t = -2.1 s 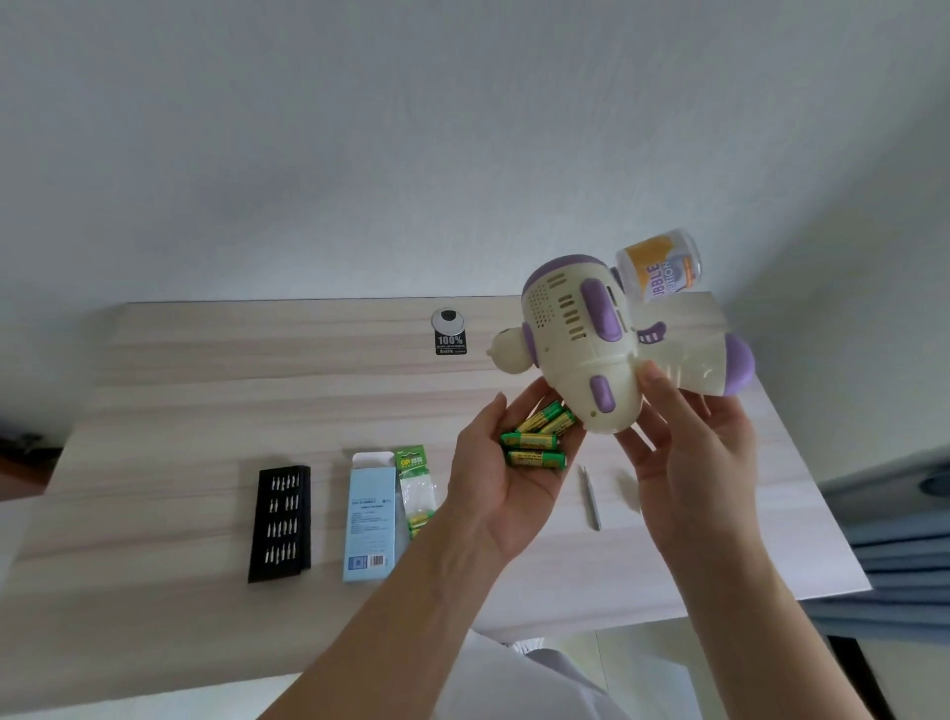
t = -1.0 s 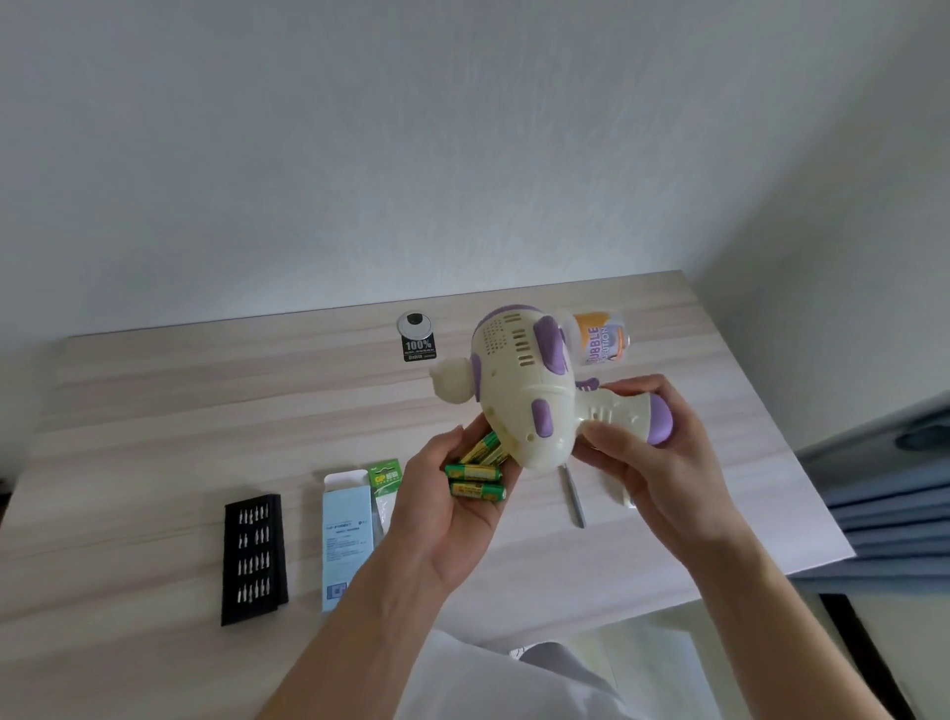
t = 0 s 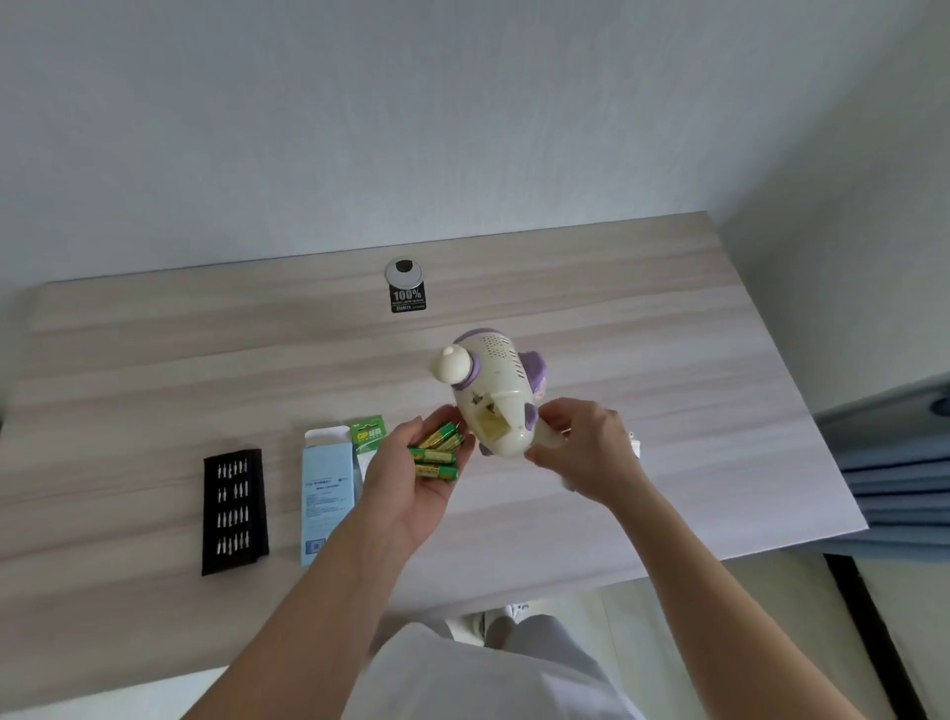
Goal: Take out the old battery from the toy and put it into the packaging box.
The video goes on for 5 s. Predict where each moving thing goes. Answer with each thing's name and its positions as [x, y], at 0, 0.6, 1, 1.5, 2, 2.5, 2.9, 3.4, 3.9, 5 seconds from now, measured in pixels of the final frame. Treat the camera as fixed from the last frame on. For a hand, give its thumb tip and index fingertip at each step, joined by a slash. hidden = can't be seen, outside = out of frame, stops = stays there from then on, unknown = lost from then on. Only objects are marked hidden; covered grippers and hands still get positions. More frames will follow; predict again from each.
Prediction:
white and purple bubble gun toy: [491, 390] [504, 409] stops
bunch of green and gold batteries: [436, 453] [398, 470] [404, 486] [460, 459] [405, 456] [299, 472] [242, 471] [239, 482] hidden [237, 465]
pair of green and gold batteries: hidden hidden hidden hidden hidden hidden hidden [296, 463] [328, 430] [312, 423]
light blue cardboard box: [327, 494] [327, 494] [327, 494] [327, 494] [327, 494] [327, 494] [327, 494] [327, 494] [326, 501] [300, 499]
left hand: [429, 421]/[458, 416] [401, 438]/[424, 429] [409, 453]/[432, 448] [472, 431]/[491, 422] [401, 439]/[410, 409] [291, 455]/[299, 431] [239, 459]/[248, 448] [238, 449]/[238, 466] [316, 469]/[296, 445] [275, 459]/[266, 461]
right hand: [531, 454]/[538, 438] [489, 466]/[508, 462] [501, 470]/[511, 451] [571, 473]/[583, 451] [396, 472]/[422, 474] [291, 475]/[302, 474] [227, 490]/[242, 480] [294, 461]/[290, 459] [323, 435]/[320, 425] [293, 438]/[287, 423]

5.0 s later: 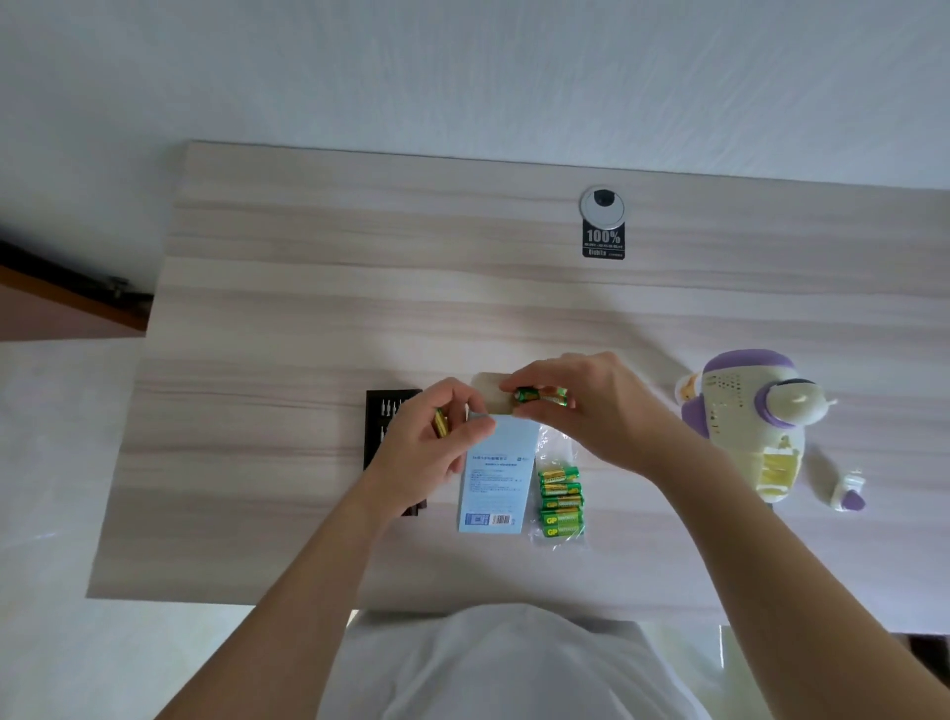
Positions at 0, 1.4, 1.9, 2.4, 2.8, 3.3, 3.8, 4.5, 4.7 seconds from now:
bunch of green and gold batteries: [441, 423] [393, 386] [418, 377] [423, 377] [502, 353] [462, 349] [413, 345] hidden hidden
light blue cardboard box: [497, 472] [541, 417] [549, 429] [541, 455] [557, 464] [567, 457] [563, 450] [572, 460] [565, 454]
left hand: [482, 425]/[476, 427] [403, 358]/[410, 321] [426, 369]/[451, 355] [445, 328]/[450, 371] [567, 336]/[553, 322] [454, 265]/[494, 306] [448, 370]/[475, 351] [553, 357]/[544, 333] [512, 364]/[509, 313]
right hand: [517, 409]/[506, 386] [534, 411]/[543, 368] [537, 423]/[543, 384] [533, 445]/[540, 408] [541, 455]/[549, 416] [560, 459]/[567, 415] [555, 447]/[563, 404] stops

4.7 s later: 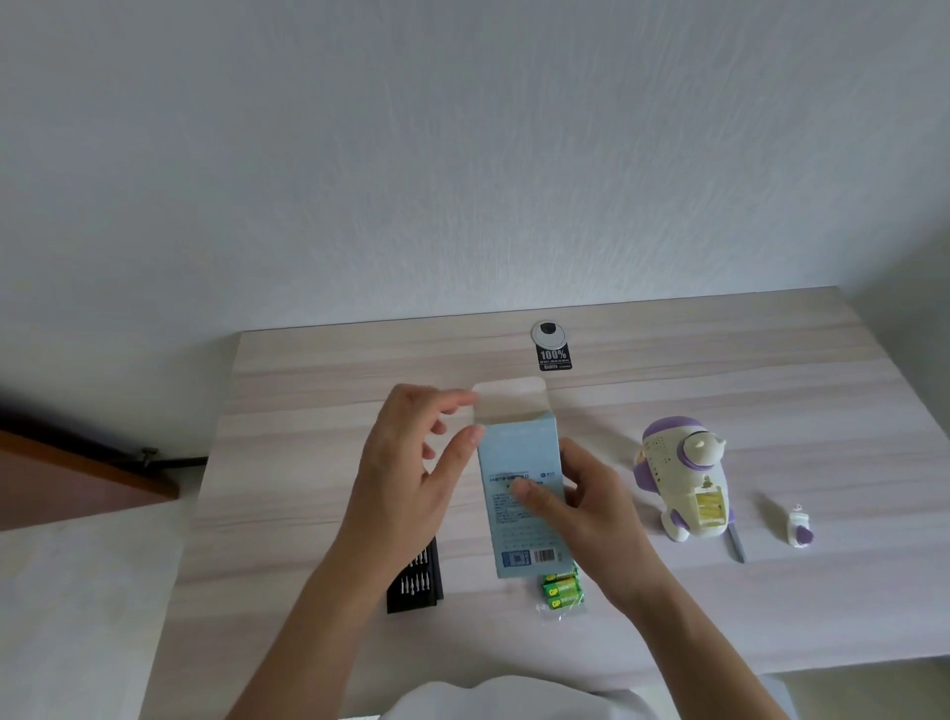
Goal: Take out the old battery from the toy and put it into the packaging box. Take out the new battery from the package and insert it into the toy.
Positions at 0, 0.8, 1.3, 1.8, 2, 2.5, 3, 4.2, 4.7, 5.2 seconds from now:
light blue cardboard box: [524, 490] [469, 541] stops
green and gold AA battery: hidden hidden hidden [555, 549] [555, 549] [557, 545] [566, 528] [747, 609] [819, 564] [808, 510]
green and gold AA battery: hidden hidden hidden [560, 561] [560, 561] [558, 559] [562, 551] [678, 583] [740, 550] [755, 526]
left hand: [474, 427]/[472, 403] [352, 568]/[359, 574] [414, 557]/[414, 542] [553, 578]/[545, 565] [550, 577]/[546, 560] [550, 569]/[544, 554] [551, 563]/[545, 551] [663, 569]/[667, 556] [725, 536]/[722, 520] [732, 520]/[731, 504]
right hand: [516, 485]/[515, 460] [468, 530]/[479, 521] [520, 534]/[526, 520] [588, 563]/[584, 558] [574, 550]/[569, 545] [565, 541]/[564, 536] [575, 531]/[586, 534] [738, 615]/[738, 579] [819, 562]/[810, 539] [809, 508]/[797, 481]

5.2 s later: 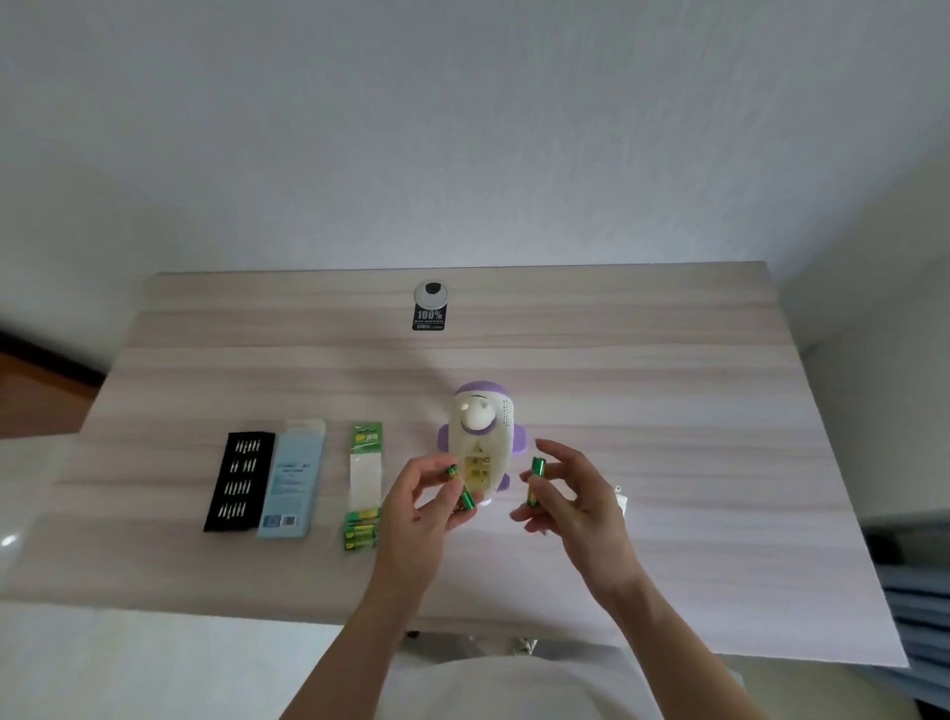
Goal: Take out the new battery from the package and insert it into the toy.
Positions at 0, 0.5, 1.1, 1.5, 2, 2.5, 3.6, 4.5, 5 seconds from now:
green and gold AA battery: [536, 481] [509, 459] [491, 461] stops
green and gold AA battery: [460, 488] [450, 461] [463, 453] [467, 459] stops
left hand: [457, 482]/[455, 466] [447, 460]/[450, 439] [460, 461]/[456, 446] [457, 464]/[460, 452] [457, 465]/[455, 453] [463, 470]/[461, 456] [471, 464]/[462, 459] [459, 456]/[450, 455] [309, 534]/[305, 530]
right hand: [537, 479]/[533, 452] [512, 464]/[513, 452] [491, 471]/[496, 458] [487, 471]/[492, 460] [483, 472]/[492, 462] [485, 471]/[486, 460] [488, 471]/[493, 462] [489, 473]/[493, 463] [393, 521]/[390, 507]

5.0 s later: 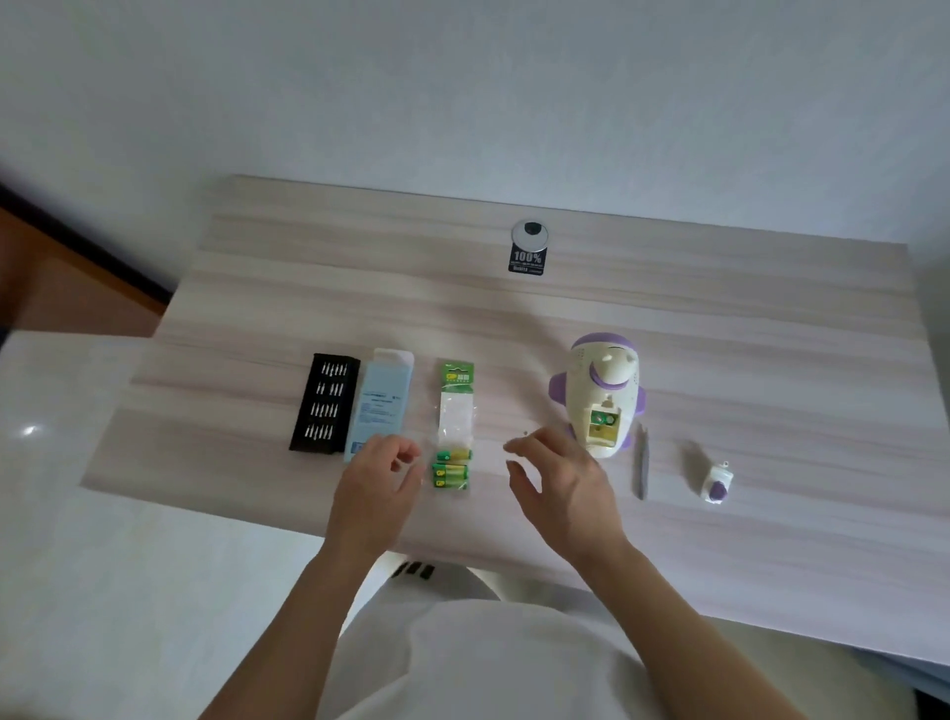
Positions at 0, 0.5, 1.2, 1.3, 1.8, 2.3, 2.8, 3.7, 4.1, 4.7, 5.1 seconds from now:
green and gold AA battery: [453, 456] [453, 456] [461, 450] [455, 445] [480, 433] [505, 450] [520, 446] [668, 442] [658, 437] [633, 434] [629, 432]
green and gold AA battery: [451, 465] [453, 468] [455, 471] [455, 471] [455, 471] [455, 470] [447, 429] [578, 432] [560, 437] [587, 427] [596, 417]
left hand: [417, 466]/[415, 462] [441, 475]/[441, 462] [443, 478]/[442, 464] [442, 472]/[449, 458] [444, 475]/[449, 459] [438, 483]/[456, 465] [438, 440]/[456, 427] [577, 427]/[590, 411] [566, 425]/[573, 440] [591, 433]/[596, 407] [596, 420]/[590, 403]
right hand: [515, 465]/[513, 451] [468, 455]/[462, 445] [468, 456]/[475, 451] [469, 459]/[474, 452] [487, 452]/[483, 435] [505, 469]/[506, 449] [519, 465]/[518, 427] [672, 447]/[676, 432] [663, 441]/[664, 411] [636, 441]/[647, 425] [632, 445]/[643, 430]

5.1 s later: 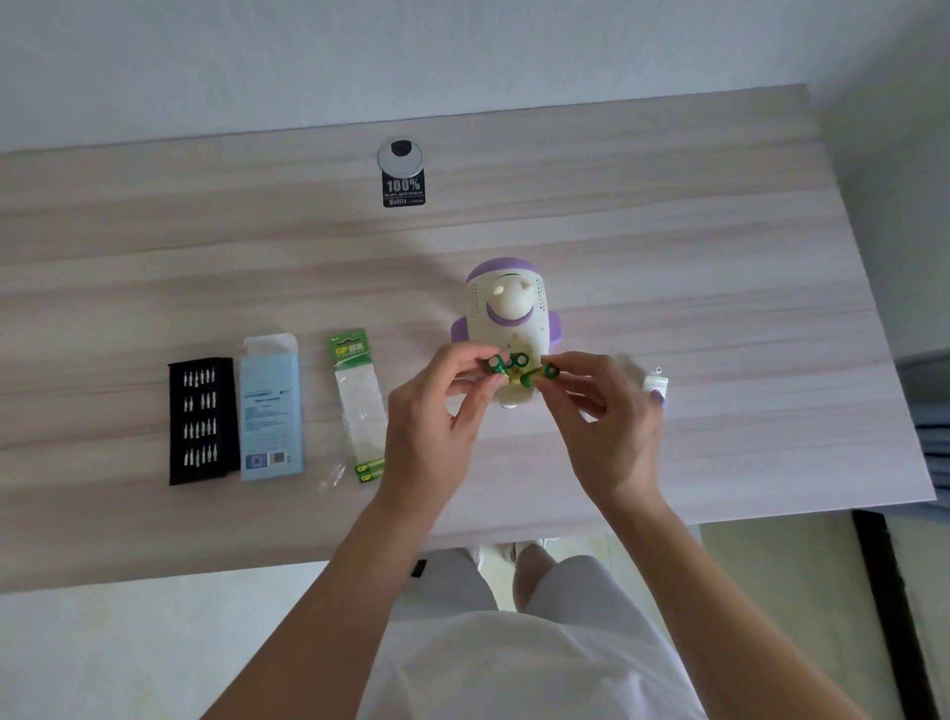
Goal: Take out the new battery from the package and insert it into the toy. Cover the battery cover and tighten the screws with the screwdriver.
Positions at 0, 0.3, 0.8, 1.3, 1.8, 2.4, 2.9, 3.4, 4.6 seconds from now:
green and gold AA battery: [497, 365] [501, 368] [514, 376] [506, 384] [506, 377] stops
small white and purple battery cover: [656, 387] [656, 387] [656, 387] [656, 387] [656, 387] [655, 390] [654, 392] [643, 388] [538, 361]
left hand: [496, 371]/[487, 352] [501, 380]/[490, 360] [512, 384]/[502, 367] [502, 389]/[497, 373] [501, 386]/[494, 366] [492, 390]/[477, 359] [514, 392]/[496, 341] [515, 406]/[500, 339] [487, 404]/[494, 338]
right hand: [547, 385]/[555, 366] [541, 387]/[549, 369] [536, 385]/[540, 370] [534, 384]/[536, 372] [533, 384]/[528, 369] [650, 395]/[647, 380] [673, 401]/[675, 399] [663, 396]/[662, 405] [531, 377]/[530, 376]

